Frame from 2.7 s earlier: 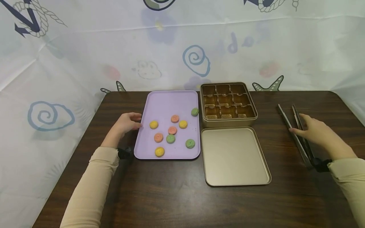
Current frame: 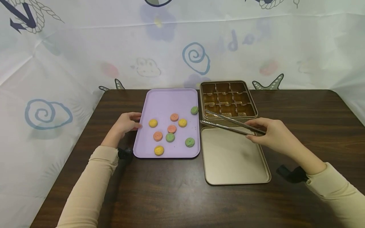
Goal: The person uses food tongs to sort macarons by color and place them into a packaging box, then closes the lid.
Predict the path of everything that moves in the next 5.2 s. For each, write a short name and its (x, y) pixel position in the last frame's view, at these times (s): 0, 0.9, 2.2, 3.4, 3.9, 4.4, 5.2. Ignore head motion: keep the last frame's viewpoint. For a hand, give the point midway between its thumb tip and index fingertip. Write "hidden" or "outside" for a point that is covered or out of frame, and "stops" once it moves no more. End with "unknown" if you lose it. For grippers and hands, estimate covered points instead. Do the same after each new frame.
metal food tongs: (233, 124) (219, 143) (225, 125) (231, 96) (231, 96) (230, 97) (218, 107)
green macaron: (190, 142) (190, 142) (196, 118) (211, 87) (208, 93) stops
right hand: (241, 130) (224, 145) (231, 129) (235, 101) (235, 102) (236, 102) (224, 111)

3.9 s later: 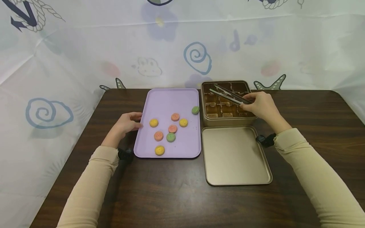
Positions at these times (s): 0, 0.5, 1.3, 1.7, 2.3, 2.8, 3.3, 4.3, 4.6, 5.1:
metal food tongs: (232, 96) (231, 97) (219, 108) (206, 121) (199, 136) (198, 138) (199, 139) (216, 111) (226, 105) (235, 104)
green macaron: (171, 137) (171, 137) (171, 137) (171, 137) (171, 137) (171, 137) (171, 138) (189, 102) (201, 95) (213, 94)
right hand: (236, 102) (237, 102) (225, 112) (213, 124) (204, 137) (203, 140) (203, 141) (222, 115) (231, 110) (239, 110)

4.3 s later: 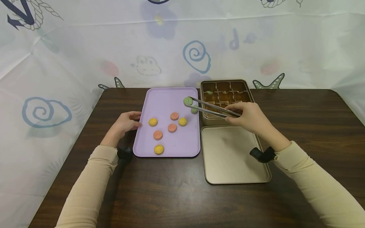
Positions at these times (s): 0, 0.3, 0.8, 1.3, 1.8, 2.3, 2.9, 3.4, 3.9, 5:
metal food tongs: (216, 110) (225, 104) (234, 103) (235, 105) (236, 105) (236, 105) (230, 104) (222, 108) (214, 110) (205, 112)
lavender tray: (169, 121) (169, 121) (169, 121) (169, 121) (169, 121) (169, 121) (167, 122) (164, 122) (161, 123) (159, 124)
green macaron: (188, 101) (200, 94) (212, 93) (213, 95) (214, 95) (213, 96) hidden hidden (207, 103) (207, 103)
green macaron: (194, 110) (194, 110) (194, 110) (194, 110) (194, 110) (194, 110) (194, 110) (194, 110) (194, 110) (184, 112)
right hand: (221, 114) (230, 109) (239, 109) (240, 109) (240, 110) (240, 110) (235, 110) (226, 112) (218, 112) (205, 113)

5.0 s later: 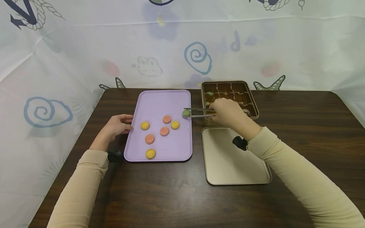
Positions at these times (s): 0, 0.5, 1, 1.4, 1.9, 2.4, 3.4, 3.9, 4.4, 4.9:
metal food tongs: (206, 113) (207, 113) (219, 106) (232, 106) (239, 114) (239, 114) (220, 121) (210, 128) stops
green macaron: (186, 113) (184, 113) (195, 99) (207, 98) (213, 107) (213, 116) stops
right hand: (207, 114) (208, 114) (223, 108) (237, 110) (244, 117) (246, 118) (226, 124) (214, 130) (211, 129) (210, 129)

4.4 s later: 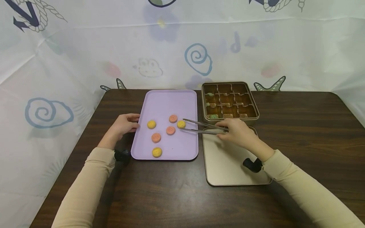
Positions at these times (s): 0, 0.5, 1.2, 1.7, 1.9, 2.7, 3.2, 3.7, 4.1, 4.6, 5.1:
metal food tongs: (208, 128) (208, 128) (209, 123) (226, 109) (233, 103) (246, 98) (246, 99) (246, 100) (239, 100) (216, 109) (195, 137)
yellow macaron: (181, 124) (181, 124) (181, 118) (198, 99) (209, 92) (226, 88) (226, 90) (223, 94) stops
right hand: (212, 130) (211, 129) (213, 126) (230, 113) (238, 108) (251, 105) (250, 106) (251, 107) (244, 106) (223, 115) (202, 138)

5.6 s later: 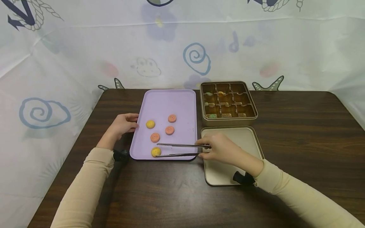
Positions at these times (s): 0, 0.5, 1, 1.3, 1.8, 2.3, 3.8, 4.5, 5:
metal food tongs: (185, 150) (185, 152) (185, 152) (185, 152) (191, 141) (214, 120) (251, 109) (241, 101) (210, 105)
yellow macaron: (156, 152) (156, 152) (158, 152) (158, 151) (163, 138) (185, 114) (227, 99) (225, 104) (225, 104)
right hand: (193, 150) (191, 151) (190, 152) (190, 151) (197, 142) (219, 125) (254, 114) (246, 109) (217, 112)

